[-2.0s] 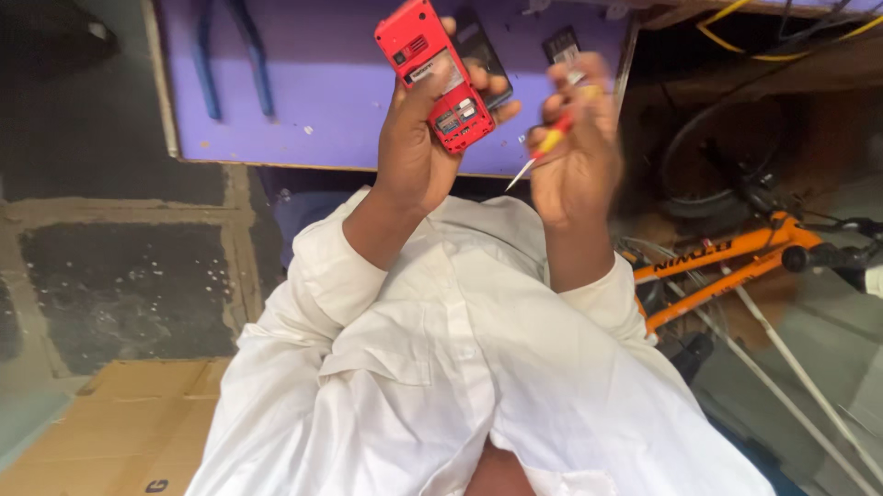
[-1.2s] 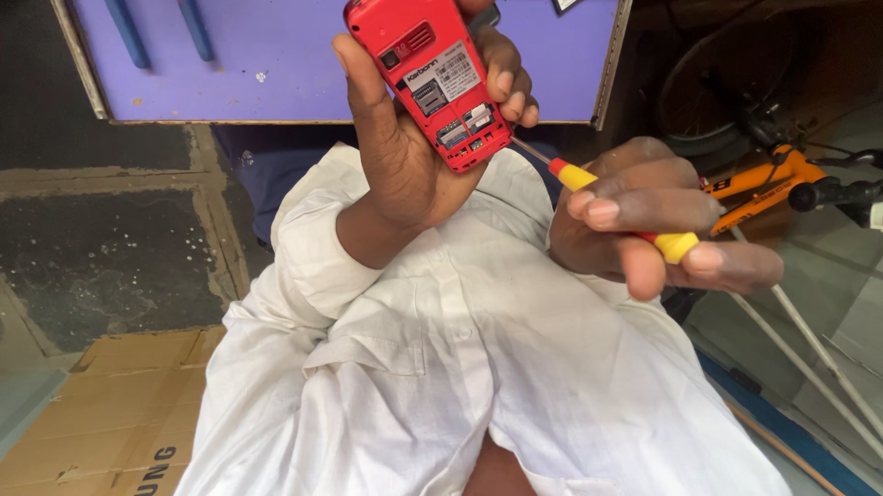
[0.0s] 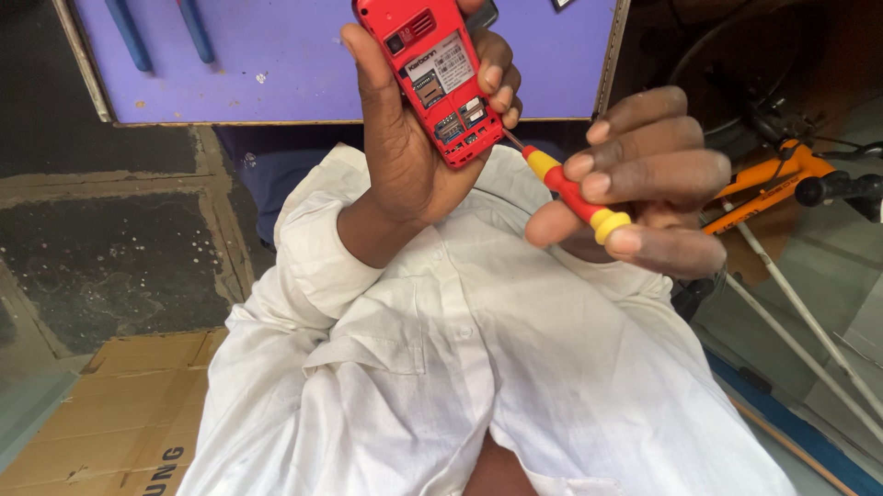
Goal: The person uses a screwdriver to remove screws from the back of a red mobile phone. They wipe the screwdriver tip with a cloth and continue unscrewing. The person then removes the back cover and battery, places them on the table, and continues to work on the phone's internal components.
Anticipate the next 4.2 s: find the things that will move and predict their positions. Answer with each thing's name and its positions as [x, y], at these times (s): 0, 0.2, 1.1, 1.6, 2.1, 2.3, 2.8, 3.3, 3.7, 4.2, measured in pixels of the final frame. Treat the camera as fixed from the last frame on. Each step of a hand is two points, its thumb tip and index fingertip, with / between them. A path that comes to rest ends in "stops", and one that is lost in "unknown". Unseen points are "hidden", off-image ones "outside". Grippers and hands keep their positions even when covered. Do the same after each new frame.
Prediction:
red mobile phone: [432, 76] [430, 77] [438, 85] [440, 86] [441, 87] [441, 84] [440, 81] [423, 88] [415, 89] [402, 91]
red and yellow screwdriver: [568, 190] [567, 180] [581, 196] [580, 192] [590, 198] [582, 190] [563, 191] [570, 177] [552, 163] [538, 160]
left hand: [334, 39]/[470, 33] [335, 38]/[469, 32] [343, 45]/[475, 59] [344, 39]/[474, 55] [345, 39]/[475, 66] [347, 37]/[473, 65] [346, 38]/[472, 59] [328, 51]/[465, 63] [329, 48]/[447, 70] [315, 55]/[431, 71]
right hand: [526, 244]/[617, 238] [556, 226]/[625, 213] [591, 240]/[645, 235] [584, 237]/[651, 223] [595, 225]/[671, 226] [598, 237]/[653, 222] [541, 241]/[611, 236] [546, 232]/[632, 201] [508, 196]/[610, 185] [494, 177]/[586, 169]

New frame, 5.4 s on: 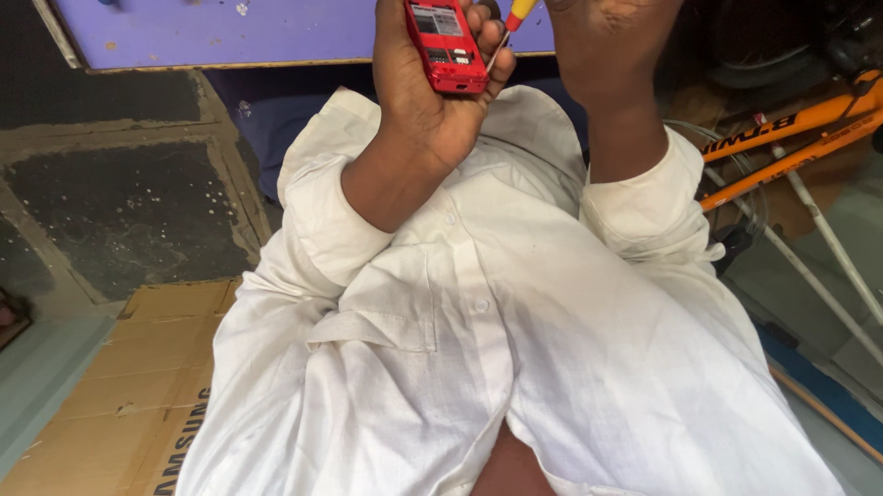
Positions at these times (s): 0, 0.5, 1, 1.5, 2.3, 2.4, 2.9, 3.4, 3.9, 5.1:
red mobile phone: [441, 30] [455, 35] [475, 63] [483, 79] [485, 74] [480, 71] [475, 59] [487, 58] [417, 7] outside
red and yellow screwdriver: hidden [541, 24] [631, 164] [848, 228] hidden hidden hidden hidden hidden hidden
left hand: outside/[457, 7] outside/[481, 2] outside/[524, 54] [399, 28]/[558, 59] [409, 25]/[548, 52] [410, 18]/[548, 47] outside outside outside outside

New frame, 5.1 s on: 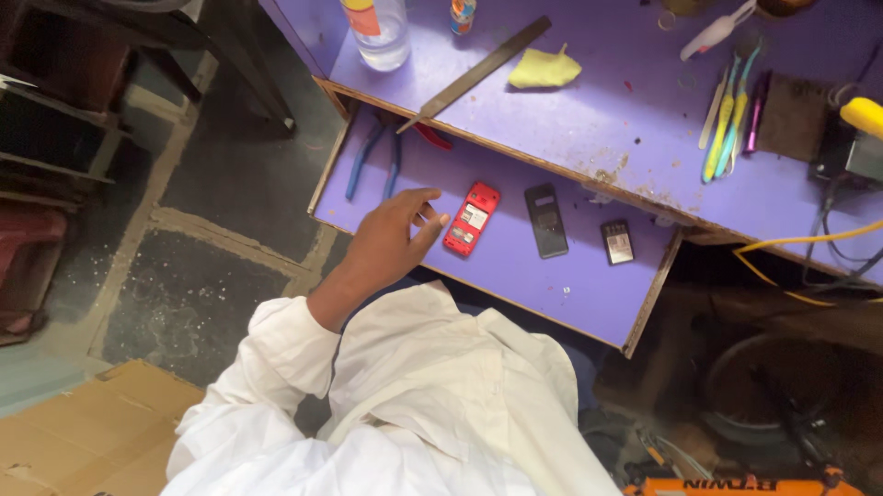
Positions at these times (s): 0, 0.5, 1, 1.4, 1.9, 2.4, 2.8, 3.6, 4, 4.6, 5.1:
red mobile phone: [472, 219] [479, 214] [484, 215] [487, 218] [490, 241] [515, 275] [525, 299] [529, 310] [533, 312] [535, 318] [524, 312]
red and yellow screwdriver: hidden [675, 338] [608, 309] [586, 304] [554, 297] [629, 345] [603, 358] [598, 347] [592, 343] [576, 336] [556, 307]
left hand: [446, 224]/[437, 195] [500, 256]/[473, 198] [491, 240]/[474, 198] [494, 243]/[478, 208] [501, 257]/[502, 204] [498, 224]/[544, 229] [509, 250]/[561, 259] [521, 255]/[575, 276] [523, 261]/[577, 279] [531, 269]/[578, 284] [522, 262]/[563, 275]

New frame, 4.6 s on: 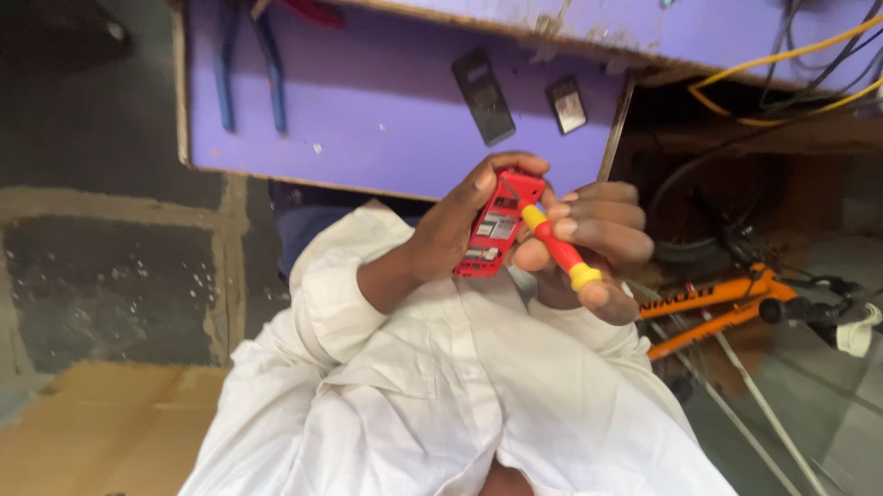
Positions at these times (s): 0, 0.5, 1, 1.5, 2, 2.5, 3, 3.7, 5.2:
red mobile phone: [498, 223] [483, 216] [488, 224] [487, 232] [482, 230] [482, 237] [483, 235] [481, 230] [437, 157]
red and yellow screwdriver: [555, 242] [524, 212] [527, 220] [531, 230] [627, 274] [607, 276] [590, 264] [585, 244] [481, 226]
left hand: [483, 169]/[537, 170] [469, 160]/[516, 162] [477, 164]/[528, 171] [480, 182]/[525, 178] [459, 179]/[516, 178] [458, 184]/[527, 188] [456, 184]/[524, 187] [456, 176]/[522, 182] [468, 149]/[425, 91]
right hand: [513, 262]/[588, 291] [495, 236]/[549, 248] [501, 231]/[557, 235] [508, 263]/[568, 248] [631, 304]/[699, 314] [599, 308]/[663, 326] [587, 296]/[644, 314] [587, 286]/[638, 281] [460, 217]/[463, 195]

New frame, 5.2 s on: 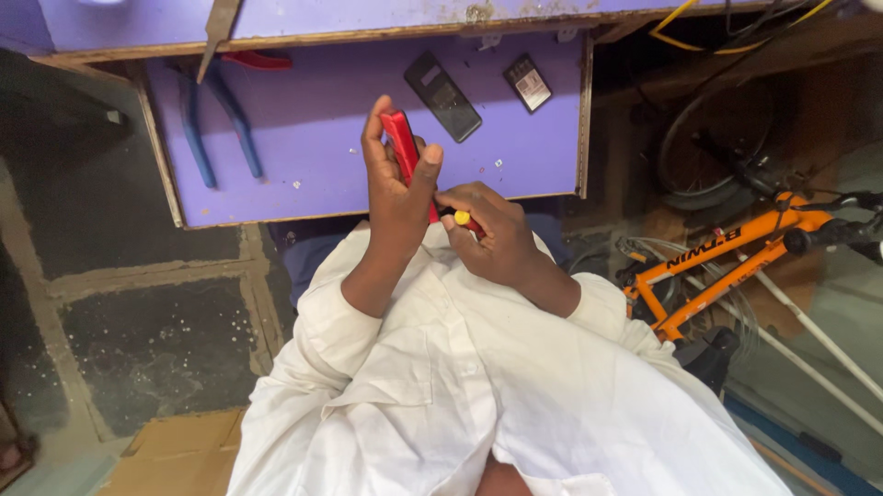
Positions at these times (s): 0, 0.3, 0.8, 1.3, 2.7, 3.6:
red mobile phone: [411, 165] [423, 164] [429, 166] [441, 151] [456, 140] [465, 152]
red and yellow screwdriver: [468, 223] [478, 216] [481, 207] [482, 181] [487, 165] [493, 167]
left hand: [438, 152]/[386, 104] [440, 146]/[400, 103] [442, 146]/[409, 104] [456, 157]/[430, 136] [458, 193]/[450, 173] [461, 202]/[459, 187]
right hand: [446, 219]/[443, 197] [452, 219]/[449, 196] [457, 215]/[449, 191] [454, 223]/[480, 113] [458, 184]/[469, 93] [467, 189]/[479, 95]

